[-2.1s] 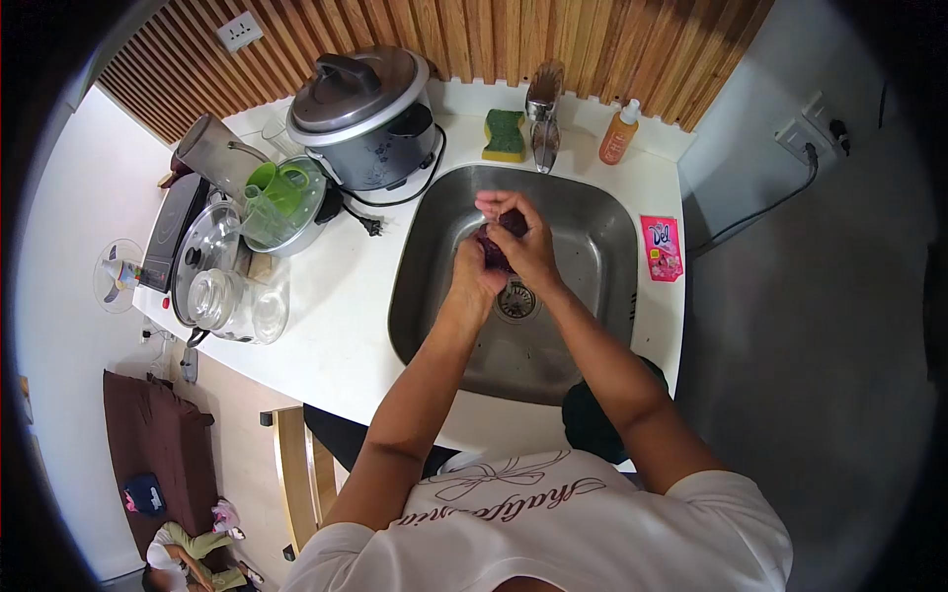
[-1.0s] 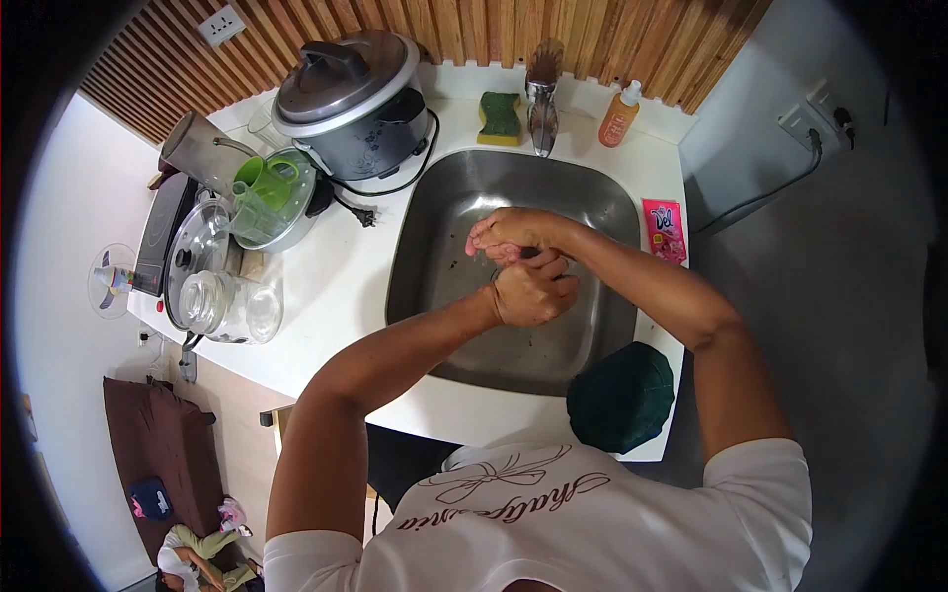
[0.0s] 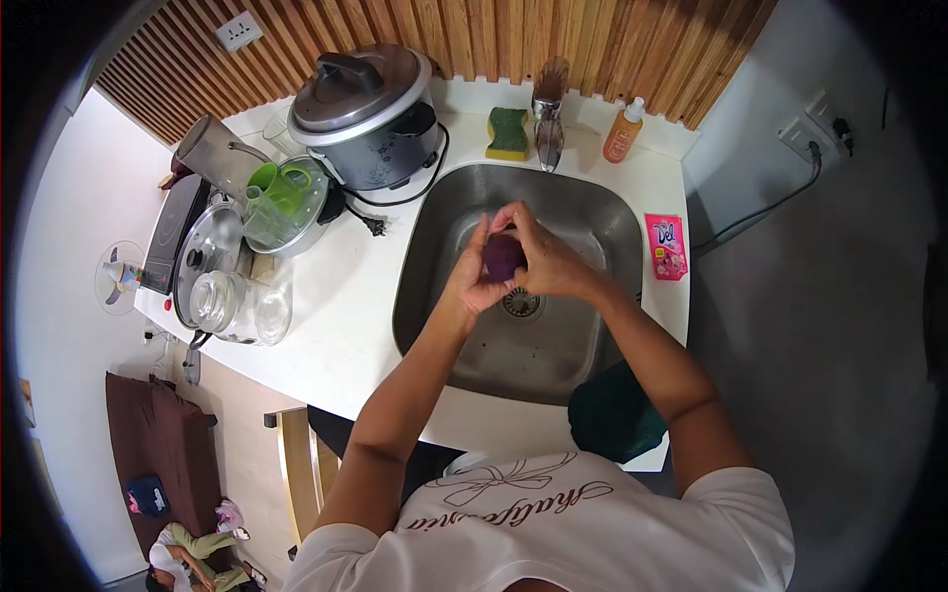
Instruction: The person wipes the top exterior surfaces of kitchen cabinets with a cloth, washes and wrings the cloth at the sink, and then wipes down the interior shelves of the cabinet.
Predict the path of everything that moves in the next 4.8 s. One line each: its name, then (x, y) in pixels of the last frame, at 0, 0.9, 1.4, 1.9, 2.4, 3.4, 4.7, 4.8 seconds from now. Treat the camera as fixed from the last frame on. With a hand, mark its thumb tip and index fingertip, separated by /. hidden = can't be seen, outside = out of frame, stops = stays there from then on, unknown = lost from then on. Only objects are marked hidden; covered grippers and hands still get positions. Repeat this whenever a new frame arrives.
purple cloth: (502, 258) (512, 296) (511, 254) (505, 236) (496, 219) (513, 262) hidden hidden
left hand: (485, 213)/(517, 220) (550, 267)/(526, 269) (534, 250)/(528, 253) (511, 229)/(501, 225) (512, 231)/(510, 244) (530, 256)/(513, 258) (550, 306)/(554, 301) (555, 339)/(555, 332)
right hand: (510, 262)/(502, 219) (493, 183)/(515, 223) (474, 190)/(497, 227) (539, 161)/(518, 196) (545, 161)/(498, 168) (487, 189)/(502, 231) (499, 267)/(487, 269) (493, 270)/(483, 280)

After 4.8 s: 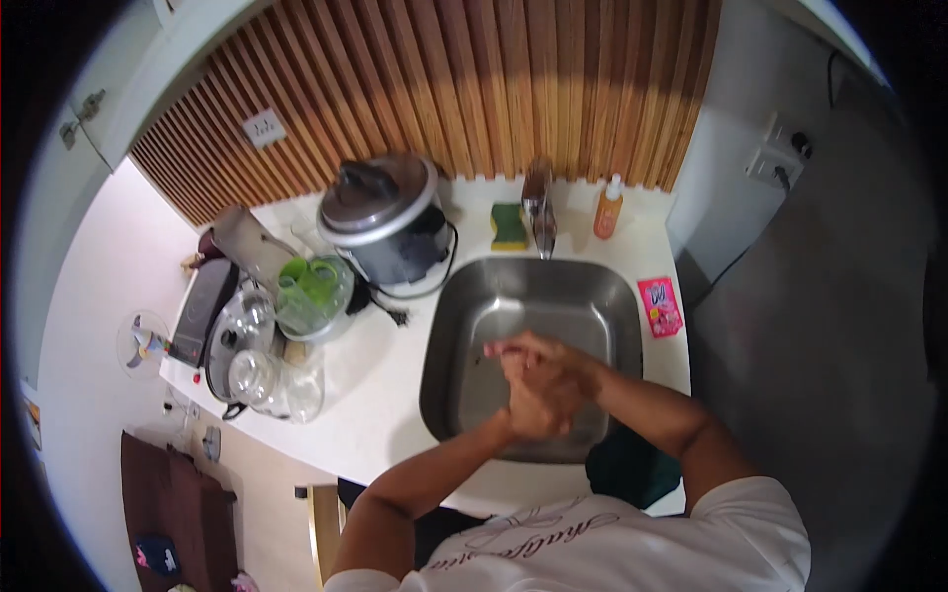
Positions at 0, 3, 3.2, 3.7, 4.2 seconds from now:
purple cloth: hidden (507, 415) (442, 379) hidden hidden
left hand: (564, 402)/(563, 395) (380, 479)/(441, 441) (359, 423)/(401, 358) unknown
right hand: (504, 347)/(496, 356) (528, 408)/(545, 398) (508, 391)/(543, 383) unknown

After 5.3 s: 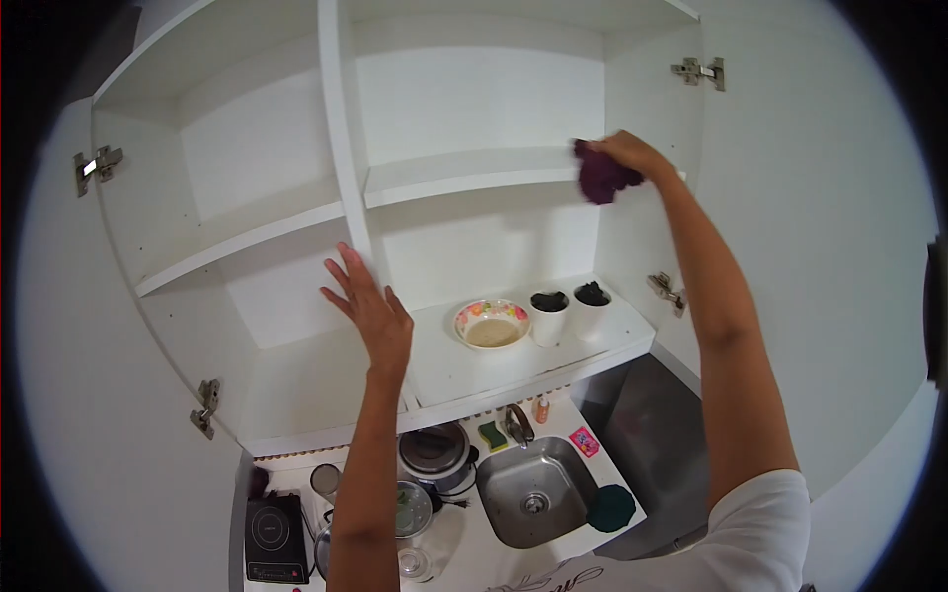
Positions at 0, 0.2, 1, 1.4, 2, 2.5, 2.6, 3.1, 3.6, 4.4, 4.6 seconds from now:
purple cloth: (603, 172) (569, 158) (567, 139) (463, 124) (587, 129) (551, 121) (560, 123) (544, 122) (534, 132) (394, 167) (411, 179)
right hand: (581, 144)/(594, 158) (530, 145)/(546, 155) (543, 109)/(548, 102) (449, 103)/(461, 86) (573, 106)/(576, 100) (549, 92)/(549, 85) (552, 93)/(556, 88) (541, 99)/(542, 93) (540, 121)/(540, 117) (373, 162)/(389, 159) (409, 182)/(397, 177)

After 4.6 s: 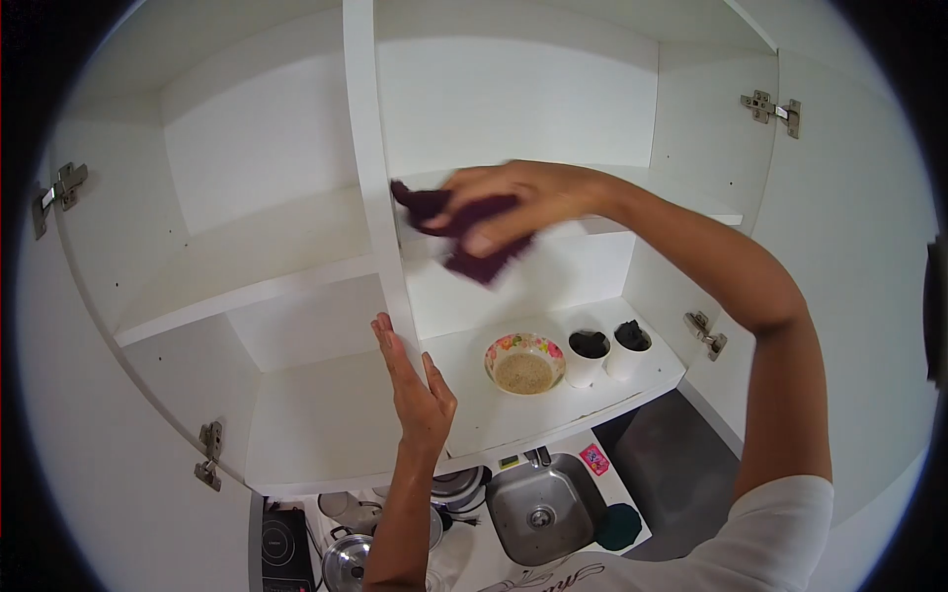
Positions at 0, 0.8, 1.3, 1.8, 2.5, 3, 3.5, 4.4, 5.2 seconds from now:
purple cloth: (471, 229) (510, 180) (656, 176) (708, 226) (707, 270) (502, 239) (700, 238) (631, 229) (806, 149)
right hand: (475, 241)/(447, 219) (496, 173)/(494, 175) (647, 166)/(656, 167) (713, 195)/(713, 199) (721, 246)/(726, 236) (530, 178)/(501, 164) (714, 203)/(691, 182) (627, 225)/(633, 208) (774, 106)/(766, 93)

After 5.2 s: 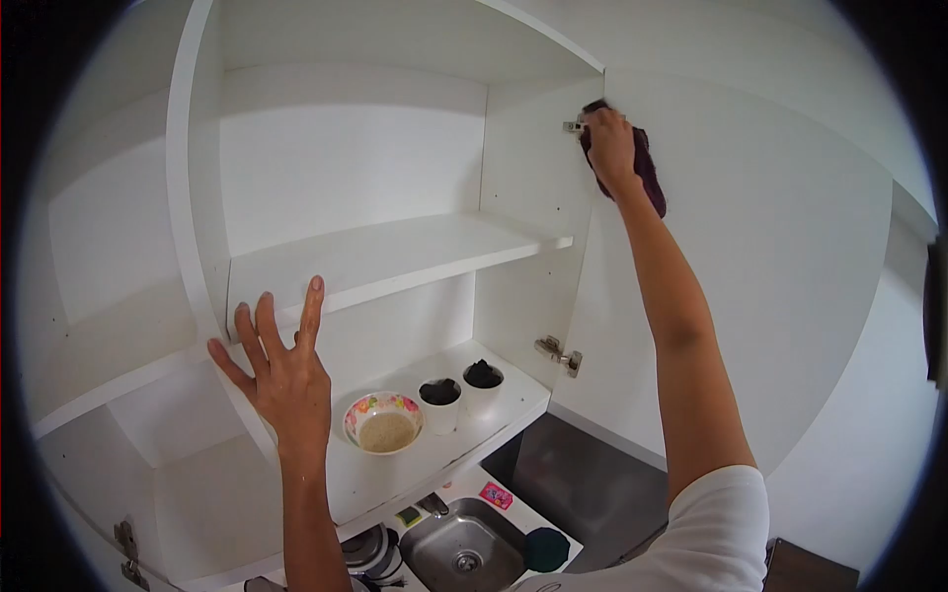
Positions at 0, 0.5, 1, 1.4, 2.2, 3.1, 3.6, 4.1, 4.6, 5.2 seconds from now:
purple cloth: (631, 157) (575, 161) (460, 242) (539, 101) (497, 209) (461, 198) (357, 197) (390, 226) (276, 277) (80, 438)
left hand: (281, 346)/(317, 275) (281, 342)/(309, 277) (290, 331)/(309, 279) (292, 328)/(306, 286) (289, 328)/(306, 290) (319, 328)/(310, 290) (311, 326)/(312, 291) (326, 325)/(315, 292) (311, 333)/(282, 287) (87, 418)/(50, 371)
right hand: (593, 125)/(586, 114) (554, 139)/(537, 124) (450, 236)/(435, 231) (517, 104)/(523, 90) (480, 202)/(480, 195) (448, 177)/(462, 179) (346, 192)/(354, 181) (372, 226)/(371, 226) (271, 291)/(252, 293) (111, 366)/(88, 325)

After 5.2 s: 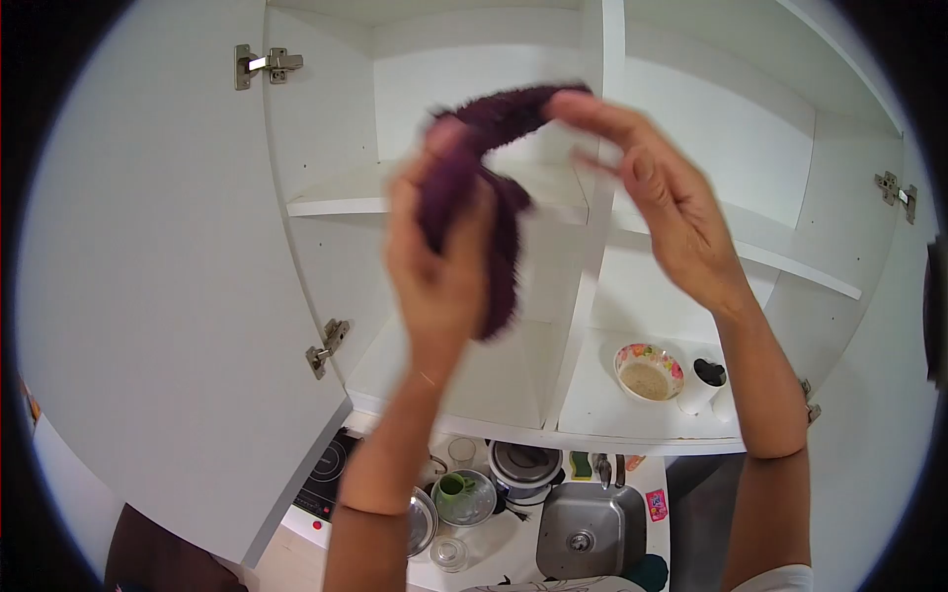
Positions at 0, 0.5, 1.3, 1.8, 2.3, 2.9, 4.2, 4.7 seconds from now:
purple cloth: (477, 192) (556, 168) (436, 132) (228, 247) (302, 267) (386, 289) (302, 243) hidden
left hand: (489, 187)/(454, 134) (557, 166)/(550, 172) (400, 85)/(414, 83) (173, 167)/(212, 160) unknown
right hand: (623, 149)/(567, 118) (595, 153)/(620, 119) (575, 173)/(601, 142) (499, 190)/(501, 192) unknown

